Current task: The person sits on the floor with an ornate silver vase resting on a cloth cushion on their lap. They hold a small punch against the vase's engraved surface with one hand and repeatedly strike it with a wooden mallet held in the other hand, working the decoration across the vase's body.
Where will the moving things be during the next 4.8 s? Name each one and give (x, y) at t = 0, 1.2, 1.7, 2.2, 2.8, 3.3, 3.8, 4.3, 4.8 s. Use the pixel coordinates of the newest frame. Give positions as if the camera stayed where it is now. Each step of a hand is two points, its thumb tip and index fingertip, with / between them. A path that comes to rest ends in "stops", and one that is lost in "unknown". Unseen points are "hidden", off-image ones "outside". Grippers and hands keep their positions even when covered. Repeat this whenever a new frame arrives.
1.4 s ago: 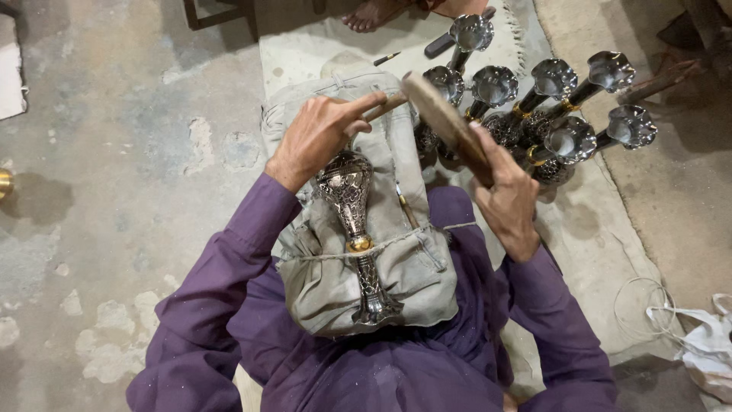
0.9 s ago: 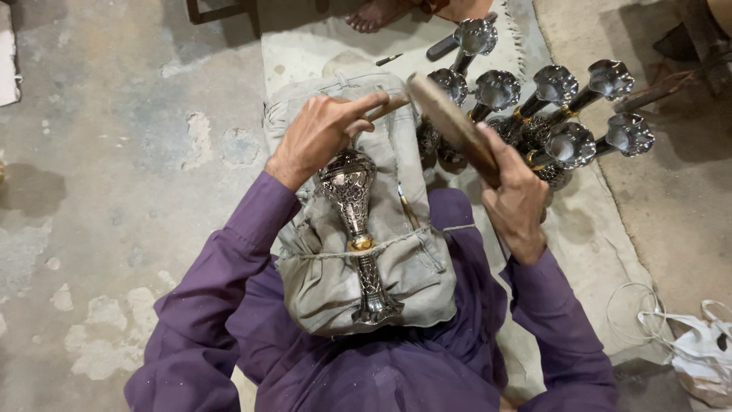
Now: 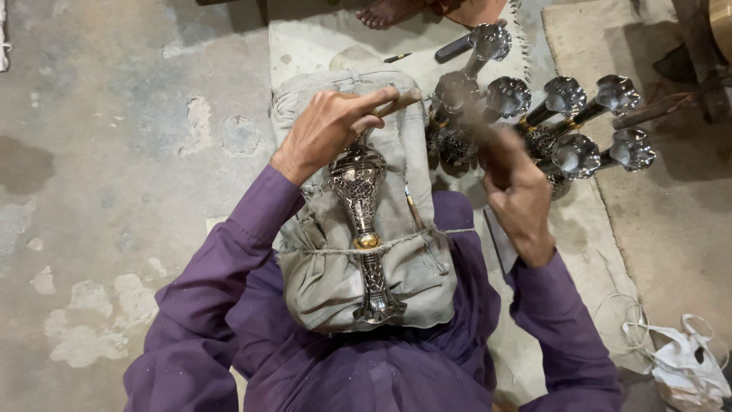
wooden mallet stick: (483, 132) (490, 123) (462, 118) (462, 108) (479, 89) (461, 110) (440, 107) (435, 102) (430, 94)
small engraving punch: (391, 106) (383, 107) (379, 108) (371, 106) (357, 107) (354, 106) (354, 107) (349, 110) (340, 111)
left hand: (382, 122)/(398, 90) (373, 126)/(388, 92) (371, 126)/(385, 95) (365, 125)/(374, 92) (356, 122)/(359, 88) (349, 123)/(351, 90) (354, 123)/(354, 94) (350, 125)/(347, 93) (342, 128)/(333, 96)
right hand: (493, 166)/(491, 129) (496, 146)/(493, 107) (500, 134)/(493, 108) (495, 126)/(493, 95) (483, 134)/(488, 88) (482, 131)/(468, 91) (497, 122)/(469, 89) (493, 100)/(469, 80) (486, 96)/(481, 82)

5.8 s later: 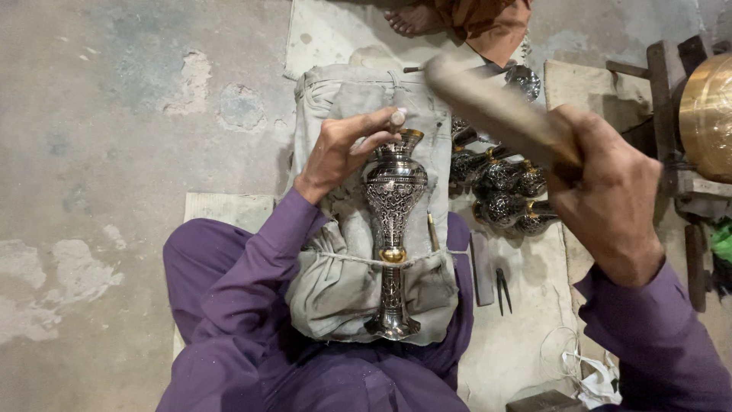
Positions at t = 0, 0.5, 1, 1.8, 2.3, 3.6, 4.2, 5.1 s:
wooden mallet stick: (515, 120) (494, 121) (472, 172) (378, 340) (395, 307) (508, 223) (509, 204) (507, 196)
small engraving punch: (395, 122) (384, 126) (328, 125) (360, 273) (378, 353) (456, 111) (468, 141) (469, 141)
left hand: (390, 140)/(394, 109) (384, 142)/(386, 115) (352, 132)/(341, 109) (350, 339)/(363, 320) (361, 356)/(374, 344) (448, 136)/(465, 99) (449, 151)/(481, 130) (450, 153)/(479, 133)
right hand: (560, 148)/(555, 123) (537, 129)/(541, 111) (524, 204)/(519, 177) (414, 345)/(407, 320) (411, 336)/(413, 306) (476, 267)/(488, 253) (486, 242)/(524, 212) (503, 222)/(537, 194)

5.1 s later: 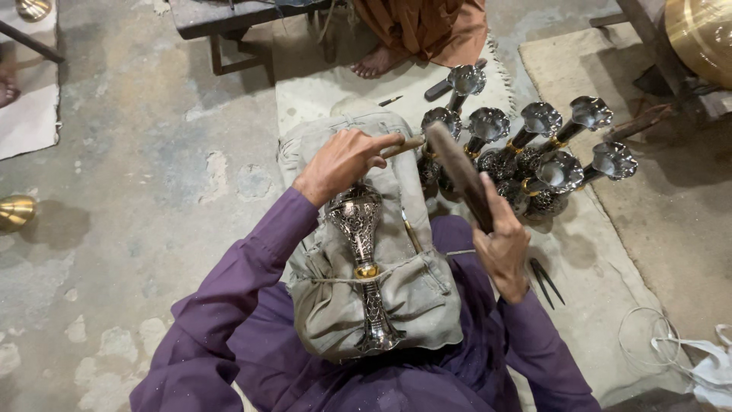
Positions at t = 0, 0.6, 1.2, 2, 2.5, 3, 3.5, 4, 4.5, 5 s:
wooden mallet stick: (464, 183) (494, 170) (465, 177) (483, 164) (475, 155) (473, 161) (462, 163) (450, 155) (443, 147) (434, 143)
small engraving punch: (398, 148) (396, 149) (391, 149) (384, 147) (380, 148) (374, 149) (369, 149) (362, 150) (357, 151) (350, 152)
left hand: (387, 163)/(402, 138) (383, 161)/(401, 138) (381, 163)/(397, 139) (376, 164)/(389, 137) (371, 164)/(385, 137) (366, 164)/(379, 139) (362, 165)/(371, 139) (358, 166)/(367, 141) (352, 166)/(359, 138) (345, 167)/(350, 141)
right hand: (474, 209)/(488, 173) (480, 207)/(509, 168) (487, 204)/(488, 165) (484, 199)/(498, 154) (480, 197)/(495, 145) (483, 183)/(489, 143) (484, 173)/(471, 140) (484, 172)/(470, 136) (479, 165)/(458, 131) (483, 156)/(456, 127)

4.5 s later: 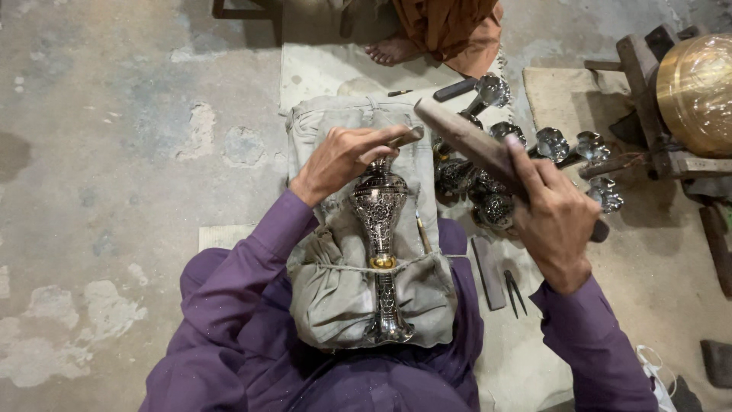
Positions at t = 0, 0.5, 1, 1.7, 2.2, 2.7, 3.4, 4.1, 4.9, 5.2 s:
wooden mallet stick: (489, 154) (482, 148) (474, 143) (464, 147) (457, 141) (455, 137) (446, 145) (391, 320) (383, 308) (403, 303)
small engraving punch: (401, 140) (395, 140) (388, 138) (378, 138) (373, 138) (367, 142) (360, 146) (371, 248) (383, 367) (352, 325)
left hand: (391, 154)/(407, 127) (385, 154)/(398, 128) (381, 153)/(388, 126) (373, 154)/(378, 125) (372, 154)/(374, 128) (369, 156)/(370, 129) (363, 156)/(365, 138) (336, 324)/(338, 298) (376, 361)/(377, 359) (363, 323)/(370, 300)
right hand: (517, 178)/(515, 142) (525, 171)/(516, 138) (512, 160)/(511, 122) (515, 159)/(492, 120) (504, 150)/(492, 113) (500, 150)/(488, 109) (490, 142)/(476, 103) (434, 341)/(420, 303) (411, 342)/(405, 307) (422, 341)/(419, 306)

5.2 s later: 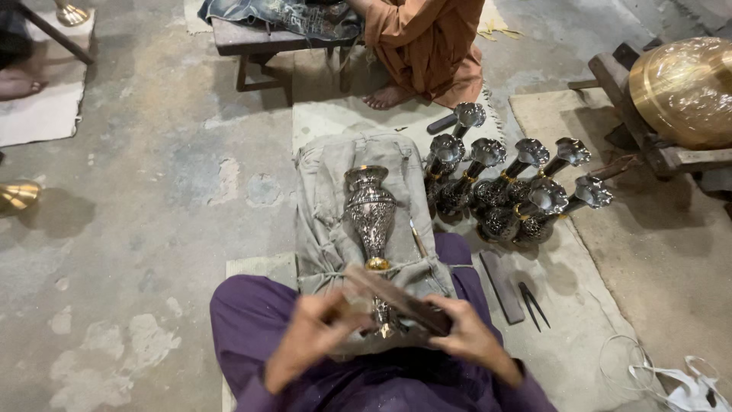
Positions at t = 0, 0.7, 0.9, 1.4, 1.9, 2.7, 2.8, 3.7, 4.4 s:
wooden mallet stick: (403, 302) (484, 239) (473, 216) (481, 202) (474, 199) (465, 208) (475, 207) (473, 204) (465, 196)
small engraving punch: (352, 318) (385, 138) (402, 137) (423, 161) (424, 166) (422, 167) (421, 166) (421, 163) (415, 159)
left hand: (361, 315)/(368, 296) (387, 160)/(381, 124) (403, 155)/(405, 122) (408, 166)/(429, 153) (406, 171)/(431, 155) (408, 169)/(433, 157) (408, 167)/(432, 155) (406, 167)/(429, 153) (400, 165)/(421, 153)
right hand: (424, 337)/(417, 304) (433, 283)/(440, 278) (459, 264)/(464, 251) (465, 239)/(487, 211) (461, 233)/(485, 200) (462, 244)/(484, 202) (466, 239)/(490, 200) (468, 235)/(490, 195) (466, 231)/(486, 191)

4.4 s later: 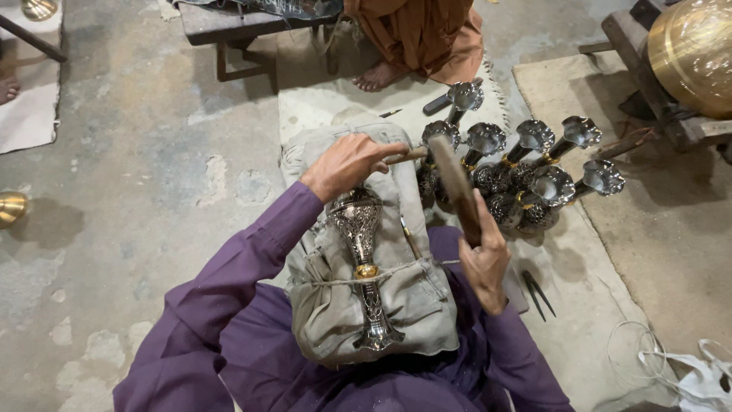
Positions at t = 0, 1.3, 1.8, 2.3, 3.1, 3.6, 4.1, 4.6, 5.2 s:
wooden mallet stick: (459, 195) (479, 183) (477, 189) (467, 182) (456, 173) (451, 170) (450, 161) (445, 158) (442, 157)
small engraving punch: (401, 157) (390, 154) (386, 153) (383, 152) (377, 155) (372, 155) (366, 155) (361, 156) (350, 156)
left hand: (385, 164)/(407, 149) (380, 169)/(397, 144) (377, 166)/(394, 147) (376, 168)/(390, 144) (371, 170)/(386, 147) (365, 170)/(377, 146) (359, 170)/(369, 145) (355, 171)/(362, 147) (348, 169)/(351, 145)
right hand: (461, 232)/(480, 190) (475, 219)/(488, 175) (477, 212)/(489, 170) (478, 208)/(490, 165) (482, 198)/(483, 165) (476, 192)/(478, 159) (484, 182)/(479, 147) (480, 178)/(473, 145) (472, 177)/(463, 141)

